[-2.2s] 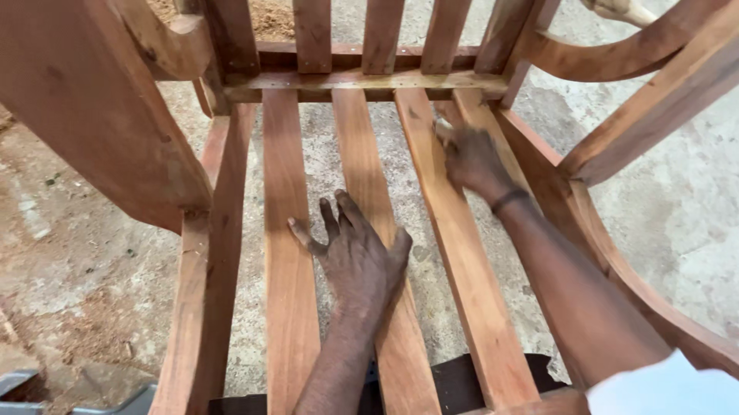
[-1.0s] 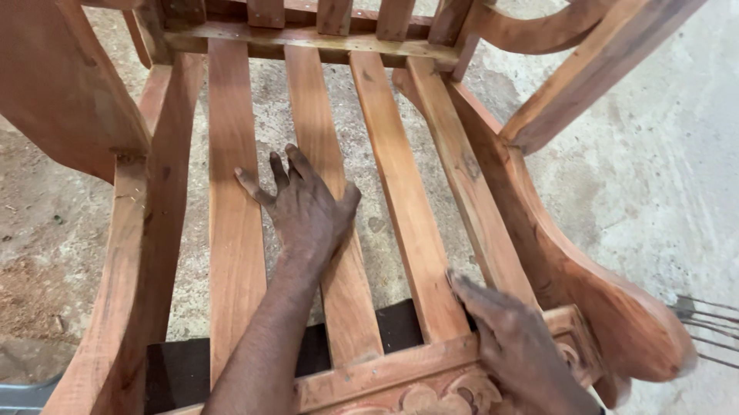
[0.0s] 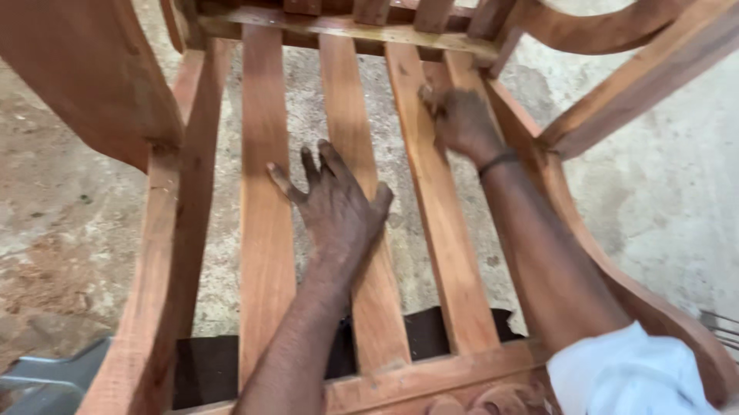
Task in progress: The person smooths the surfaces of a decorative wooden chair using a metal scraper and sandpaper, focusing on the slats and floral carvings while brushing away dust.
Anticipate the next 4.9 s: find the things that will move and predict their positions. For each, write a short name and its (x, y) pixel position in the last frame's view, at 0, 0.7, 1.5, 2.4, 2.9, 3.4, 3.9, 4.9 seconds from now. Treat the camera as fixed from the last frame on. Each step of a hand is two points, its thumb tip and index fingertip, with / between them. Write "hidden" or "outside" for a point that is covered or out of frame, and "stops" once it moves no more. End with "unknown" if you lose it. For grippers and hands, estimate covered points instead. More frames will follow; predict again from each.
folded brown sandpaper: (427, 97) (469, 309) (561, 343) (581, 342) (578, 338) (568, 338) (576, 341) (573, 343)
small sandpaper piece: hidden hidden hidden (473, 327) (492, 309) (486, 325) stops
left hand: (386, 190)/(319, 143) (369, 183)/(298, 138) (546, 356)/(520, 309) (475, 339)/(482, 310) (459, 331)/(500, 311) (466, 328)/(497, 306) (432, 317)/(479, 296) (461, 328)/(501, 313)
right hand: (435, 111)/(422, 102) (500, 351)/(469, 307) (590, 374)/(598, 321) (585, 343)/(578, 326) (578, 342)/(568, 324) (578, 337)/(565, 321) (582, 342)/(568, 324) (582, 342)/(570, 327)

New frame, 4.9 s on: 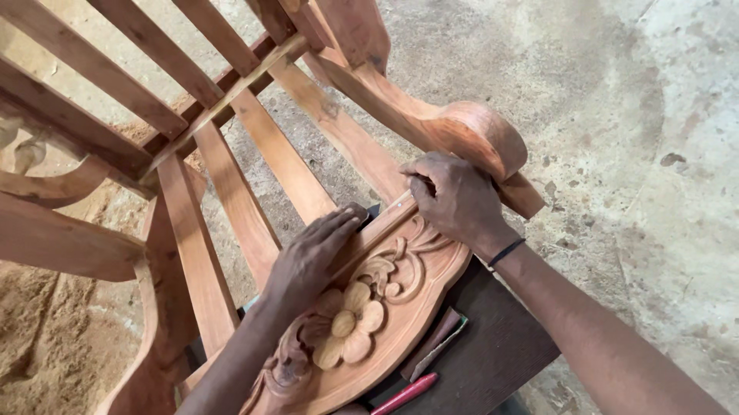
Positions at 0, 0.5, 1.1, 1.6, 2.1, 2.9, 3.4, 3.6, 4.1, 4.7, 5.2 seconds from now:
small sandpaper piece: (359, 214) hidden hidden hidden (360, 213) (340, 192) (356, 208) (361, 215) (345, 193) (344, 189) hidden

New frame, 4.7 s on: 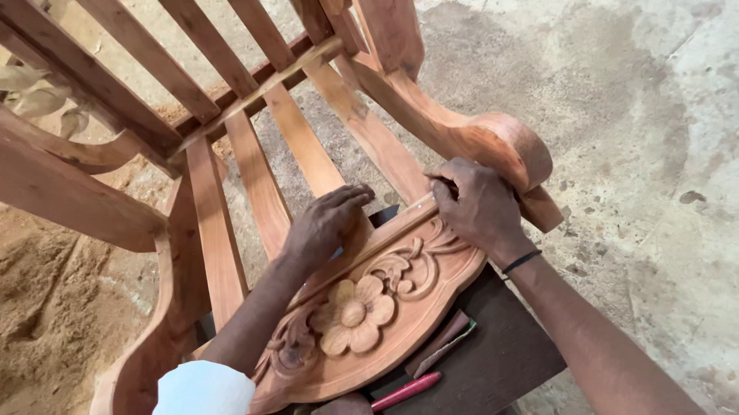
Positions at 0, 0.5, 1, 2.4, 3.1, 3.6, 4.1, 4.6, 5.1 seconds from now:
small sandpaper piece: (363, 194) hidden hidden (365, 216) (371, 209) (360, 222) (365, 221) (358, 215) (356, 203)
left hand: (355, 228)/(373, 206) (360, 237)/(378, 208) (359, 229)/(373, 206) (368, 217)/(357, 211) (376, 216)/(373, 214) (370, 223)/(362, 221) (370, 215)/(364, 214) (364, 212)/(356, 217) (368, 209)/(369, 210)

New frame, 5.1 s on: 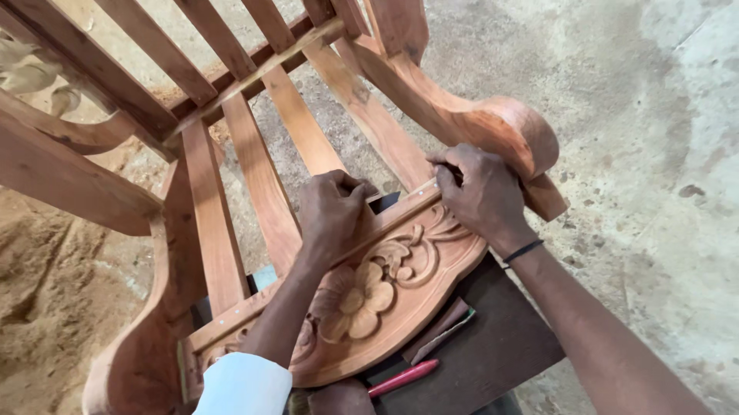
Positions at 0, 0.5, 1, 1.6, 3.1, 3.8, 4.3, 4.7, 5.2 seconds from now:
small sandpaper piece: (358, 189) (367, 209) (368, 212) (364, 211) (365, 213) (355, 192) (365, 212) (358, 197) (366, 210)

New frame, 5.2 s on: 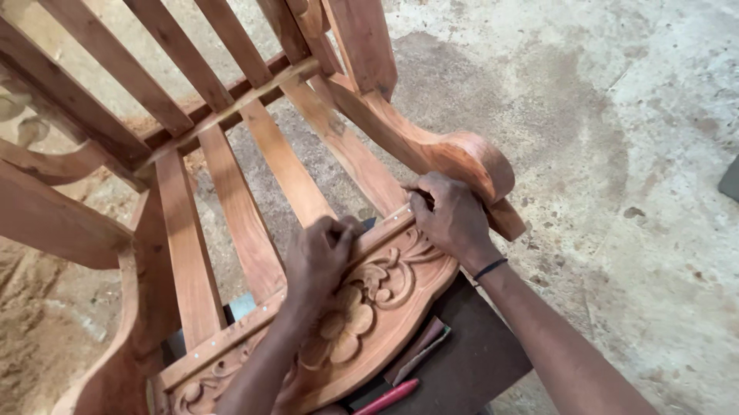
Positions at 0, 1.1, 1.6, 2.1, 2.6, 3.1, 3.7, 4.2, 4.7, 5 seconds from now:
small sandpaper piece: (345, 227) (337, 207) (343, 230) (322, 240) (339, 219) (345, 228) (348, 233) (343, 226) (323, 198) (333, 220)
left hand: (348, 218)/(338, 220) (349, 216)/(344, 219) (345, 229)/(336, 229) (315, 249)/(318, 230) (329, 226)/(348, 225) (328, 223)/(345, 224) (340, 230)/(348, 224) (333, 236)/(352, 220) (314, 228)/(341, 196) (315, 238)/(347, 210)

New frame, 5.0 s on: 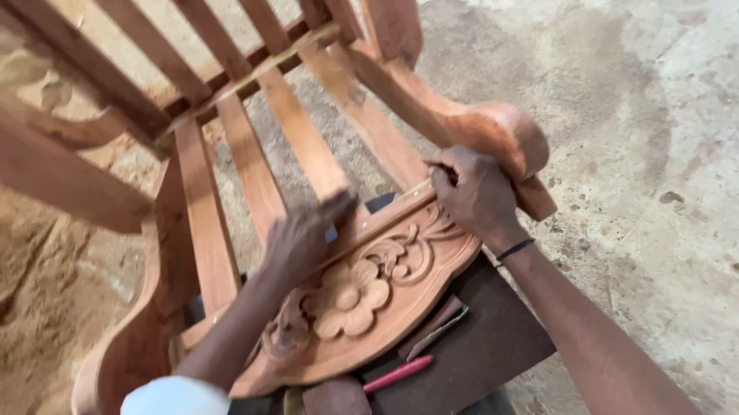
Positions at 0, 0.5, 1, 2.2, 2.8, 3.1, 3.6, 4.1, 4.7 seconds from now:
folded brown sandpaper: (439, 169) (434, 175) (435, 171) (438, 176) (423, 160) (426, 164) (416, 190) (394, 187) (387, 207)
small sandpaper piece: (345, 204) (351, 212) (345, 212) (377, 202) hidden hidden hidden hidden hidden
left hand: (327, 222)/(360, 194) (352, 255)/(364, 198) (335, 235)/(350, 200) (371, 215)/(378, 193) (416, 180)/(387, 162) (398, 153)/(371, 138) (328, 204)/(310, 180) (321, 185)/(316, 208) (324, 184)/(316, 217)
right hand: (434, 172)/(428, 164) (433, 173)/(426, 165) (433, 172)/(428, 165) (423, 185)/(418, 156) (430, 173)/(433, 168) (434, 177)/(432, 156) (423, 188)/(416, 169) (388, 201)/(397, 178) (370, 194)/(383, 190)

